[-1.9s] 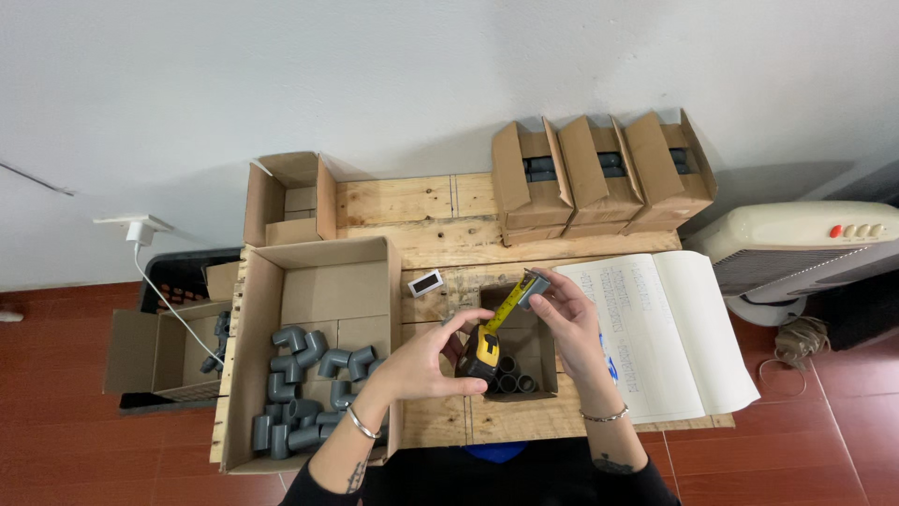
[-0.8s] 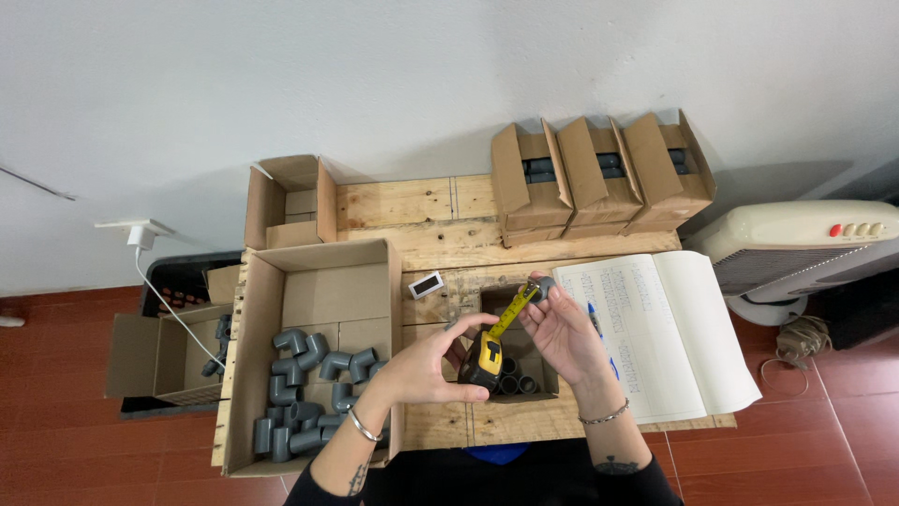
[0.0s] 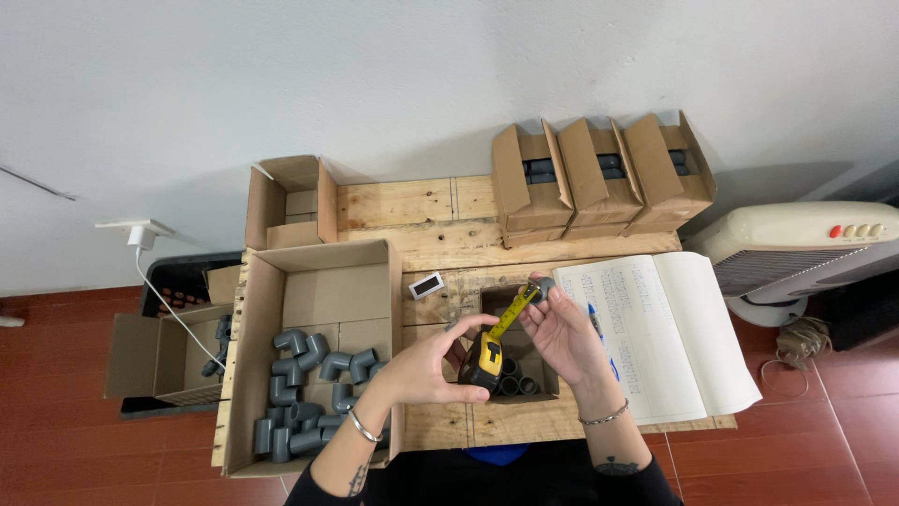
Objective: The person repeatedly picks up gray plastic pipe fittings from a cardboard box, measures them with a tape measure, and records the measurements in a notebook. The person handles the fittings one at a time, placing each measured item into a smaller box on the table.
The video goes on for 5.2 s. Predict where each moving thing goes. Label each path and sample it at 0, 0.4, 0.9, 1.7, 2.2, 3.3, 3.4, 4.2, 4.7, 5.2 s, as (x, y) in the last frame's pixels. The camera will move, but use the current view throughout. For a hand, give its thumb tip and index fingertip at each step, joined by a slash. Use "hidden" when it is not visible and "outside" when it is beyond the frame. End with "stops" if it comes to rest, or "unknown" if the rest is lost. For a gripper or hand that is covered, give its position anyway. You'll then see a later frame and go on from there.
yellow and black tape measure: (483, 361) (482, 361) (485, 361) (484, 361) (484, 362) (449, 337) (450, 347) hidden hidden hidden
gray plastic pipe fitting: (541, 290) (541, 288) (534, 286) (534, 285) (533, 285) (513, 311) (511, 320) (531, 358) (528, 366) (528, 366)
left hand: (487, 407)/(496, 321) (487, 405)/(495, 320) (491, 403)/(496, 318) (492, 404)/(496, 316) (491, 402)/(495, 316) (465, 358)/(451, 320) (461, 372)/(444, 342) (464, 351)/(481, 342) (462, 355)/(474, 350) (472, 347)/(487, 333)
right hand: (551, 295)/(534, 282) (550, 292)/(535, 277) (532, 299)/(546, 277) (529, 300)/(545, 281) (530, 299)/(545, 281) (525, 323)/(521, 297) (523, 332)/(520, 305) (532, 359)/(529, 346) (566, 326)/(546, 312) (605, 339)/(591, 322)

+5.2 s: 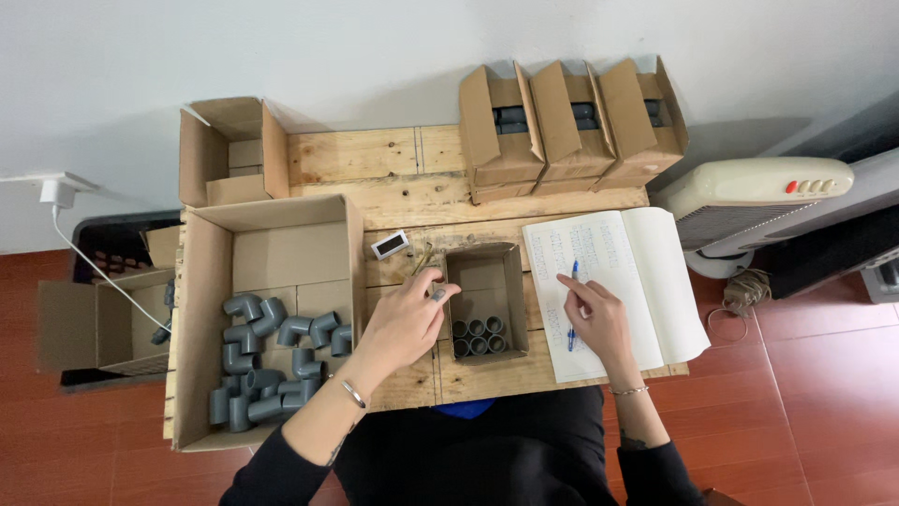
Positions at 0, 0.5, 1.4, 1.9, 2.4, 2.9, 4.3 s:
blue pen: (573, 304) (616, 328) (604, 327) (566, 301) (564, 312) stops
gray plastic pipe fitting: hidden hidden hidden hidden (339, 406) (339, 406) (457, 293)
left hand: (436, 309)/(452, 294) (435, 308)/(452, 294) (435, 309)/(453, 297) (435, 312)/(453, 295) (355, 297)/(375, 272) (297, 383)/(302, 377) (449, 312)/(444, 280)
right hand: (570, 296)/(558, 280) (585, 332)/(580, 329) (574, 314)/(572, 308) (580, 285)/(556, 282) (575, 286)/(546, 277) (534, 281)/(511, 282) (456, 305)/(455, 278)

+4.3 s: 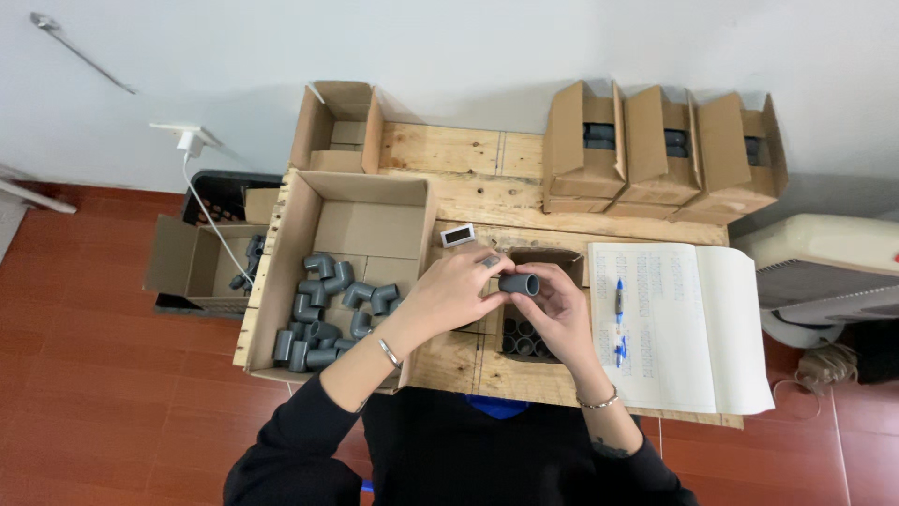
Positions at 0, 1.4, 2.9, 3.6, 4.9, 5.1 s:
gray plastic pipe fitting: (518, 284) (579, 251) (580, 252) (580, 251) (580, 258) (579, 258)
left hand: (508, 299)/(509, 269) (510, 333)/(533, 270) stops
right hand: (515, 296)/(518, 270) (568, 259)/(588, 238) (569, 261)/(587, 243) (569, 261)/(586, 243) (576, 263)/(586, 240) (577, 263)/(586, 241)

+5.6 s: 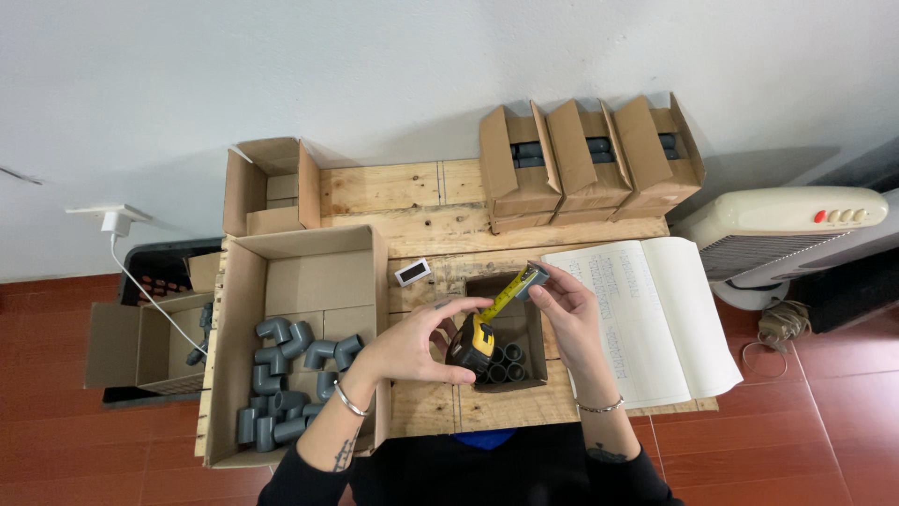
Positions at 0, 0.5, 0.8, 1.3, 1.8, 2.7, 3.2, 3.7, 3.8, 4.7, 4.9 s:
right hand: (529, 288)/(535, 262) (529, 288)/(534, 263) (540, 285)/(541, 257) (552, 285)/(535, 268) (553, 287)/(535, 271) (552, 287)/(535, 271) (549, 282)/(548, 258) (528, 288)/(547, 267) stops

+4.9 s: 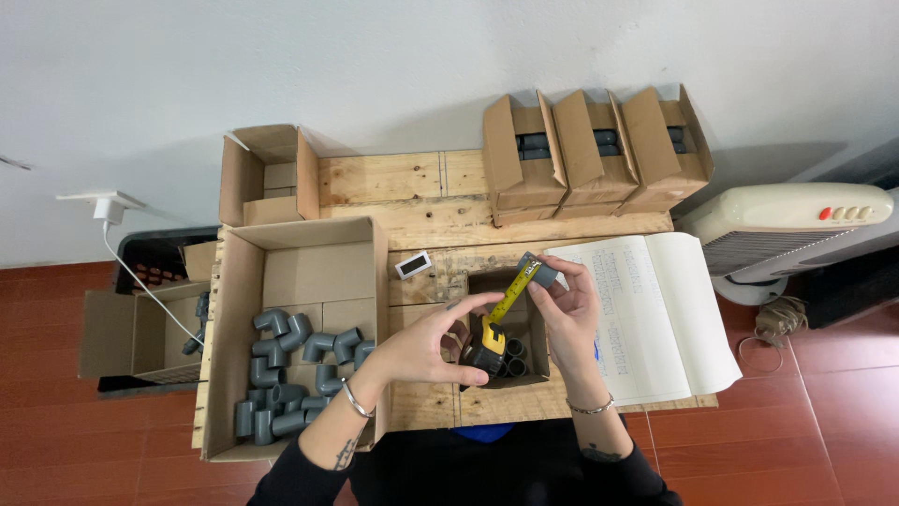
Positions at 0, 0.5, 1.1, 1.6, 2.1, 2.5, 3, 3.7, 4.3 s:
yellow and black tape measure: (486, 349) (486, 349) (441, 322) (430, 332) stops
blue pen: (596, 347) (596, 347) (596, 347) (596, 347) (596, 347) (596, 347) (623, 344) (628, 362) (639, 364)
gray plastic pipe fitting: (538, 270) (539, 269) (509, 285) (492, 309) (484, 323) (478, 334) stops
left hand: (487, 388)/(500, 297) (488, 388)/(500, 297) (458, 345)/(442, 304) (447, 328)/(438, 295) (467, 309)/(471, 288) stops
right hand: (529, 284)/(551, 264) (531, 283)/(552, 263) (515, 299)/(514, 269) (495, 317)/(487, 296) (496, 321)/(476, 312) (583, 303)/(584, 280) (622, 342)/(614, 320) (595, 363)/(594, 367) (612, 355)/(605, 357)

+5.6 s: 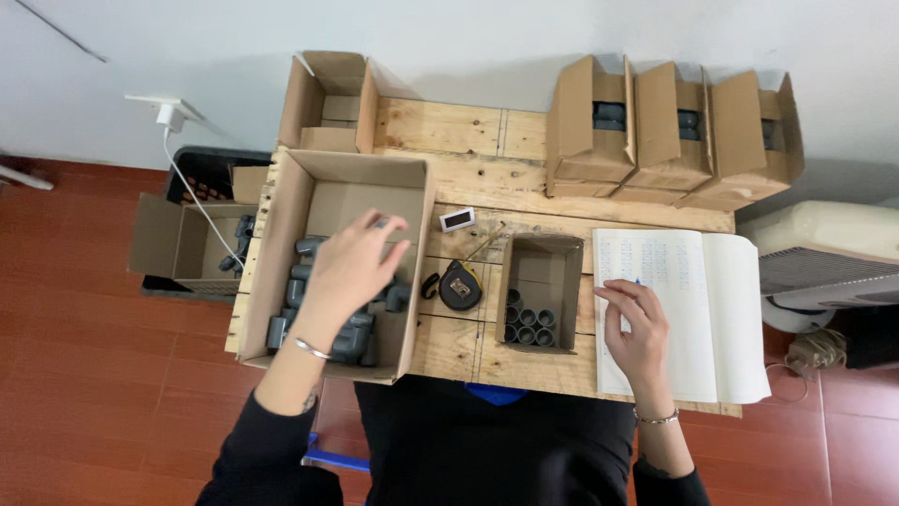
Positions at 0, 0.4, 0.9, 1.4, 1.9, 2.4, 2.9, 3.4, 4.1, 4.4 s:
yellow and black tape measure: (459, 287) (459, 287) (459, 287) (459, 287) (470, 281) (482, 275) (501, 284) stops
gray plastic pipe fitting: (369, 351) (369, 351) (368, 356) (445, 310) (539, 255) (562, 248) (581, 246) stops
left hand: (404, 248)/(407, 234) (332, 319)/(334, 316) (369, 356)/(363, 335) (390, 290)/(377, 294) (495, 278)/(493, 246) (494, 299)/(479, 255) (505, 319)/(530, 249) (501, 320)/(526, 261) stops
right hand: (618, 299)/(593, 291) (604, 289)/(581, 286) (603, 296)/(581, 293) (564, 289)/(547, 284) (532, 269)/(542, 244) (549, 260)/(563, 236) (569, 251)/(586, 230) stops

